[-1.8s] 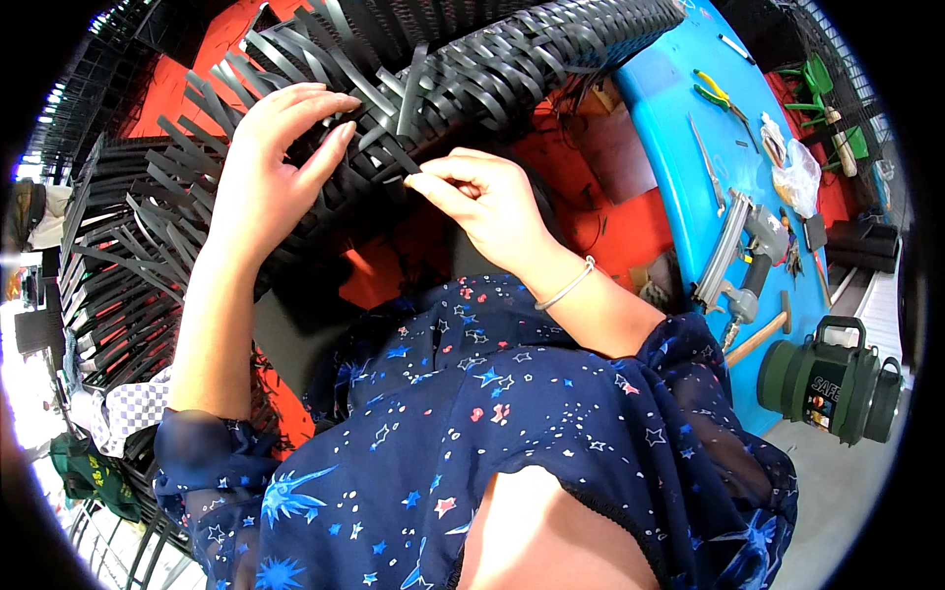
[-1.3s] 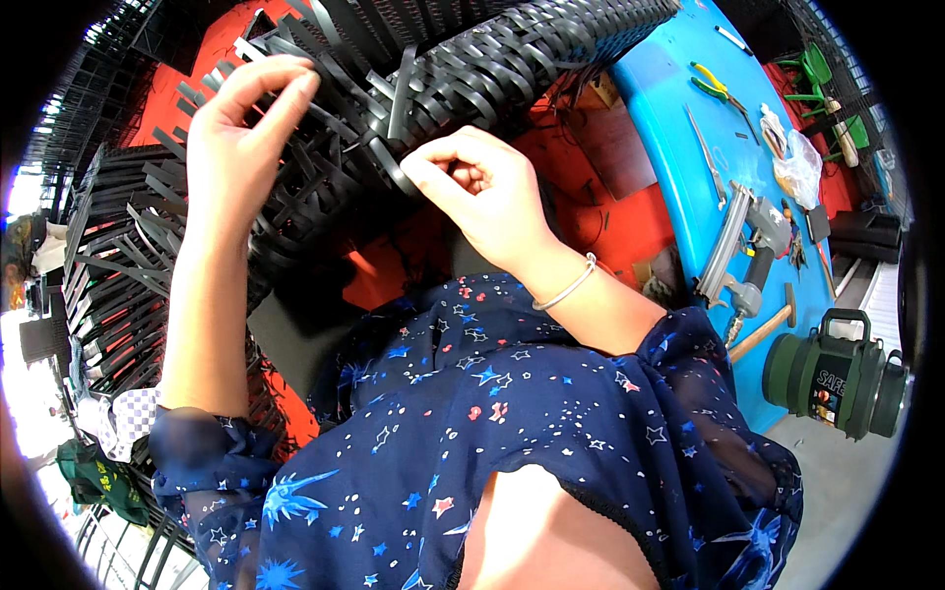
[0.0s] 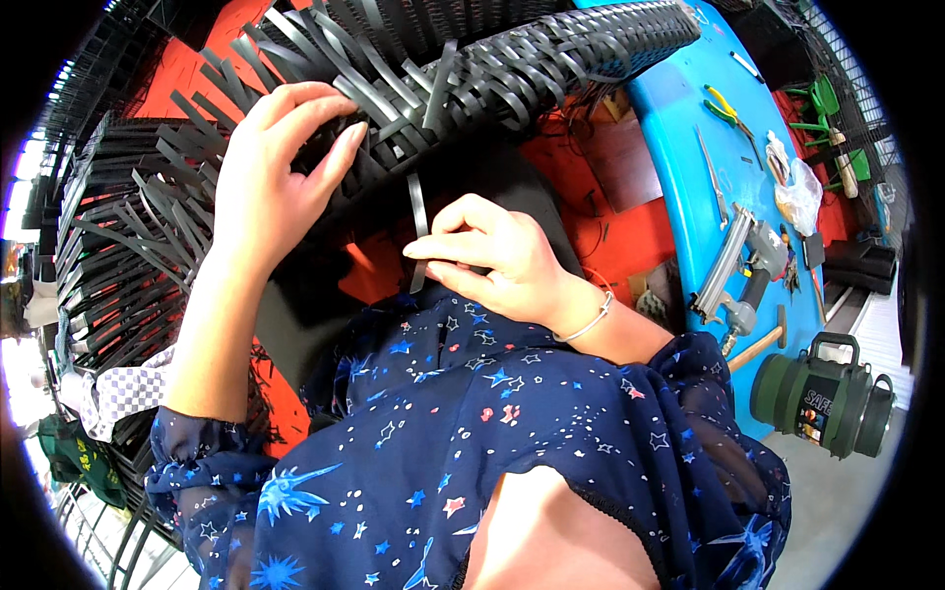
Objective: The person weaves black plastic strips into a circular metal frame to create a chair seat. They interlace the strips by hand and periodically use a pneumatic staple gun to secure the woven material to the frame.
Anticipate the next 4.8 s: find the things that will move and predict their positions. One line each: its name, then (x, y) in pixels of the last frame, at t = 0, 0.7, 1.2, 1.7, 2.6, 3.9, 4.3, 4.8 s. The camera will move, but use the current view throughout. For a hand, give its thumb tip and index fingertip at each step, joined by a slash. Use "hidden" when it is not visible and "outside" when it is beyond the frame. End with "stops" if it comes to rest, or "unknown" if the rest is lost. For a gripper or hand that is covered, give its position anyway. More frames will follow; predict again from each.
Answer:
black plastic strip: hidden (353, 102) (353, 102) (358, 98) (383, 113) (380, 104) (380, 109) (375, 102)
left hand: (353, 132)/(346, 108) (324, 104)/(333, 68) (324, 98)/(324, 74) (335, 87)/(350, 88) (371, 110)/(375, 100) (355, 162)/(371, 84) (354, 164)/(365, 90) (367, 144)/(377, 90)
right hand: (426, 269)/(417, 252) (435, 272)/(424, 254) (435, 276)/(418, 255) (438, 274)/(415, 254) (439, 276)/(414, 254) (439, 272)/(418, 252) (441, 265)/(408, 247) (400, 173)/(417, 154)

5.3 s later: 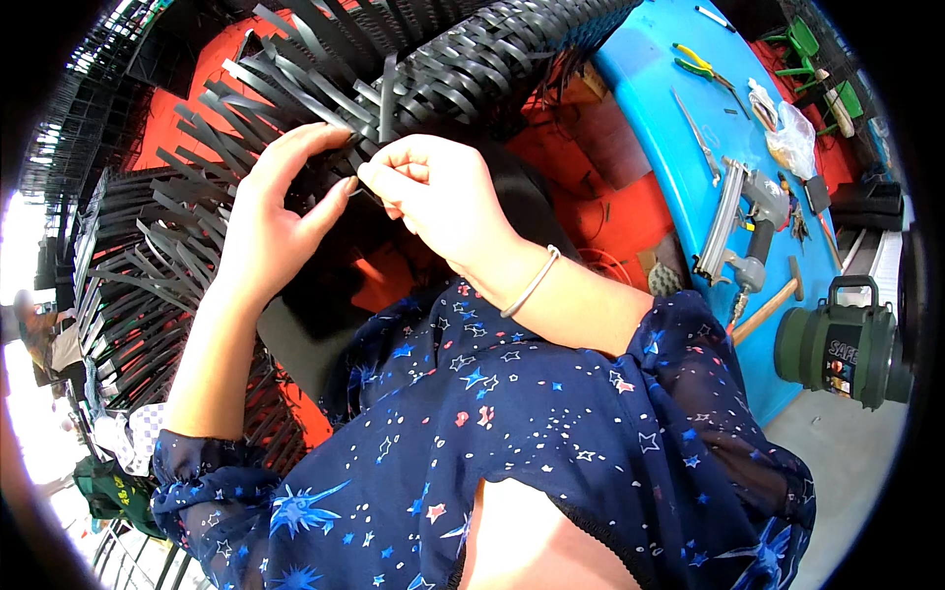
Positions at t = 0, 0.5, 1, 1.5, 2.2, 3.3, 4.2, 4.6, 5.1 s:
black plastic strip: (359, 189) (356, 220) (358, 228) (357, 234) (349, 264) (349, 264) (357, 253) stops
black plastic strip: (317, 122) (314, 117) (291, 122) (269, 139) (286, 160) (307, 172) (294, 162) (302, 198) hidden
left hand: (341, 181)/(337, 129) (301, 118)/(292, 123) (273, 110)/(270, 100) (247, 146)/(235, 112) (273, 180)/(274, 148) (293, 194)/(282, 171) (284, 192)/(279, 170) (290, 237)/(283, 203) (350, 261)/(327, 217)
right hand: (363, 175)/(366, 181) (352, 288)/(356, 287) (370, 268)/(378, 271) (396, 253)/(390, 243) (333, 202)/(298, 169) (349, 192)/(318, 179) (318, 180)/(310, 167) (417, 228)/(378, 204) (434, 212)/(403, 175)

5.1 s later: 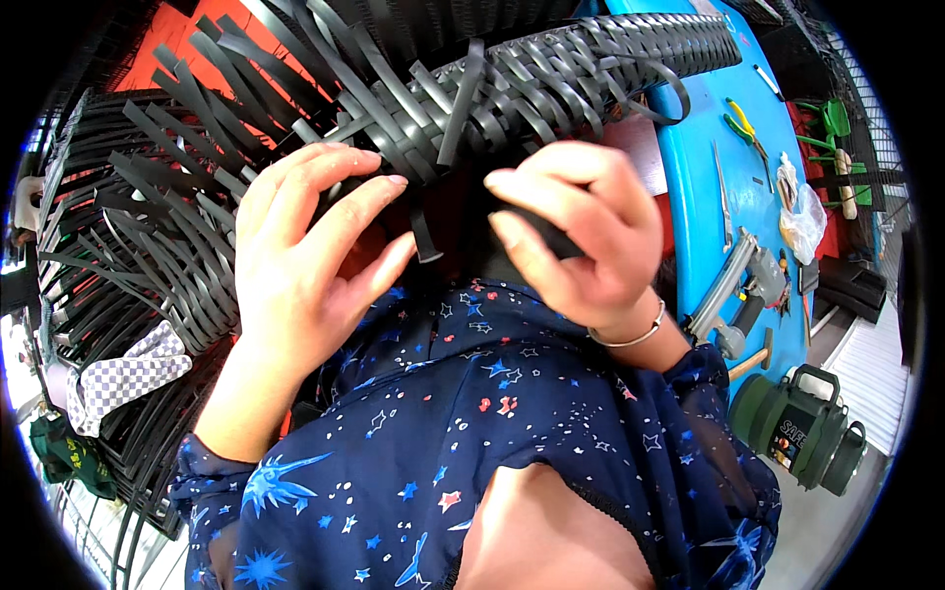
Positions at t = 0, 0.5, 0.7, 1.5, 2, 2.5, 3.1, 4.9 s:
left hand: (388, 237)/(385, 187) (372, 248)/(393, 191) (324, 174)/(366, 127) (374, 172)/(406, 94) (406, 169)/(422, 102) (401, 167)/(428, 108) (401, 153)/(429, 94) (408, 173)/(418, 105)
right hand: (500, 216)/(499, 177) (623, 65)/(626, 18) (544, 60)/(498, 16) (561, 178)/(551, 139) (464, 220)/(457, 187) (472, 191)/(453, 147) (471, 166)/(454, 110) (481, 147)/(452, 104)

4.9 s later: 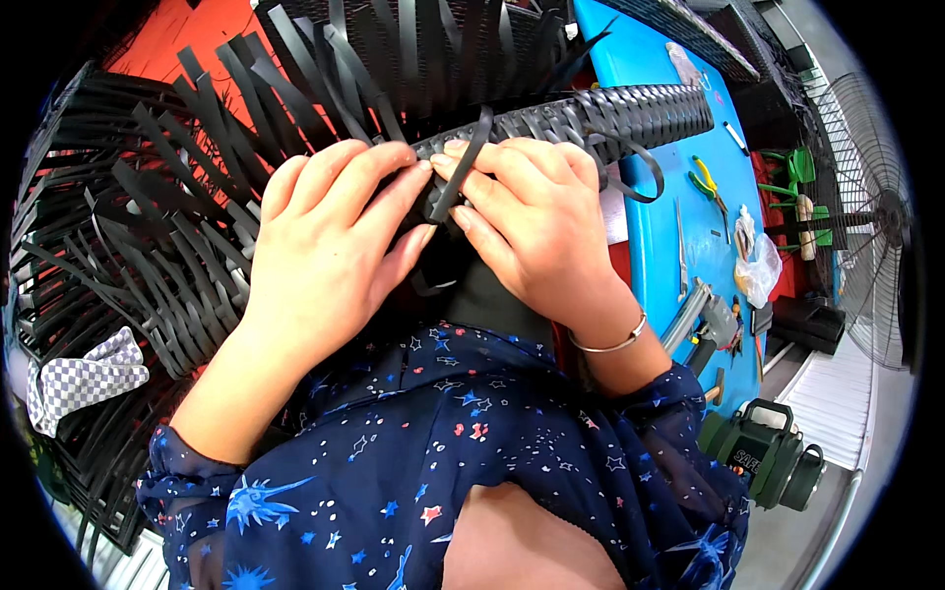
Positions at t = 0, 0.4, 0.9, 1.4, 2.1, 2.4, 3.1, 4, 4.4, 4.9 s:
left hand: (402, 230)/(422, 167) (410, 226)/(425, 151) (407, 231)/(427, 149) (413, 214)/(424, 135) (412, 179)/(429, 113) (415, 195)/(431, 121) (405, 223)/(422, 140) (406, 220)/(432, 139) (408, 206)/(428, 133) (399, 162)/(421, 102)
right hand: (471, 212)/(451, 169) (467, 214)/(450, 173) (463, 218)/(446, 180) (689, 270)/(705, 244) (642, 299)/(645, 285) (486, 190)/(483, 155) (472, 234)/(467, 198) (472, 225)/(463, 192) (699, 274)/(711, 258) (706, 346)/(694, 364)

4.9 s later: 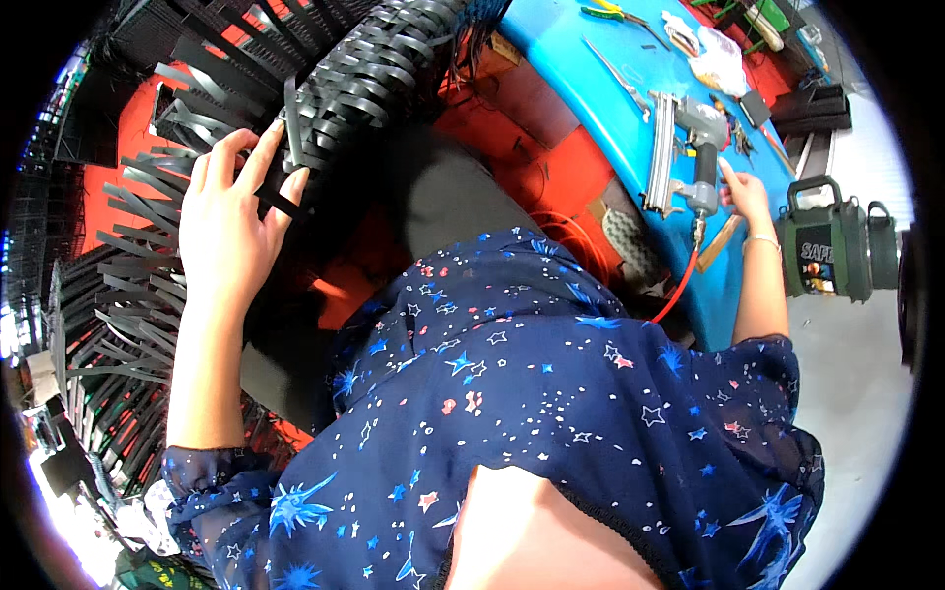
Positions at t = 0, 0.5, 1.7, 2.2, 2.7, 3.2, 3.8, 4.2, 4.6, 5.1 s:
grey pneumatic staple gun: (697, 145) (704, 146) (716, 163) (726, 143) (156, 13) (86, 233) (86, 339) (82, 315) (92, 310) (150, 226)
left hand: (290, 174)/(273, 124) (281, 173)/(264, 124) (245, 179)/(232, 135) (282, 185)/(261, 129) (338, 168)/(308, 106) (375, 180)/(343, 112) (374, 187)/(333, 123) (368, 188)/(338, 124) (373, 182)/(344, 122) (381, 172)/(349, 119)
right hand: (718, 160)/(720, 184) (697, 136)/(690, 154) (702, 150)/(680, 150) (723, 146)/(701, 144) (600, 56)/(564, 10) (467, 81)/(464, 45) (452, 92)/(449, 56) (441, 92)/(444, 64) (431, 84)/(450, 52) (442, 88)/(462, 59)

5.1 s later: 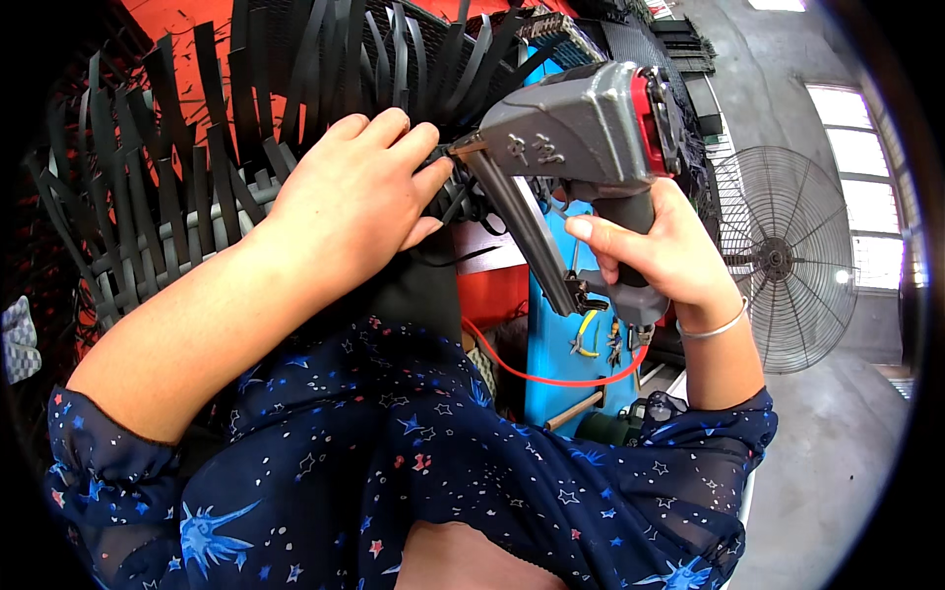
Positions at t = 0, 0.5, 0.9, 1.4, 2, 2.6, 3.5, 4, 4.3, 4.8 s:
grey pneumatic staple gun: (583, 162) (569, 157) (591, 154) (665, 277) (610, 309) (586, 362) (652, 336) stops
left hand: (421, 223)/(438, 161) (421, 223)/(439, 160) (414, 209)/(436, 152) (381, 184)/(405, 124) (356, 165)/(383, 108) (340, 148)/(364, 101) (366, 171)/(381, 125) (380, 162)/(383, 124) (381, 147)/(370, 123) (377, 138)/(360, 117)
right hand: (566, 226)/(568, 208) (562, 229)/(565, 213) (563, 215)/(561, 198) (622, 319)/(618, 282) (604, 324)/(584, 309) (593, 367)/(576, 356) (595, 255)/(601, 243) (430, 176)/(439, 166) (393, 155)/(414, 160) (417, 190)/(411, 183)

